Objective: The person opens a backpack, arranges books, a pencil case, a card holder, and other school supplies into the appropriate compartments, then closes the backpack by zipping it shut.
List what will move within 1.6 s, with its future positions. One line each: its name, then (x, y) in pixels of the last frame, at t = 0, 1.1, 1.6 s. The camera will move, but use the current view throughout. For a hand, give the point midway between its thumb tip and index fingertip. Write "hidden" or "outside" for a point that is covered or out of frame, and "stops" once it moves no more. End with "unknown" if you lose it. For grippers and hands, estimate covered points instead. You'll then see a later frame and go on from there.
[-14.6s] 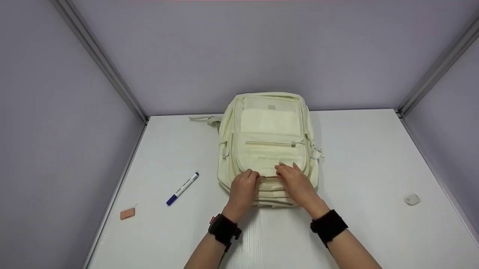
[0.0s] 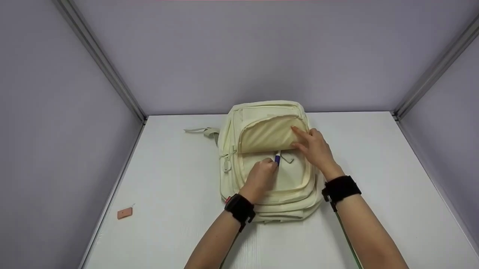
left hand: (273, 168) (175, 171) (135, 199)

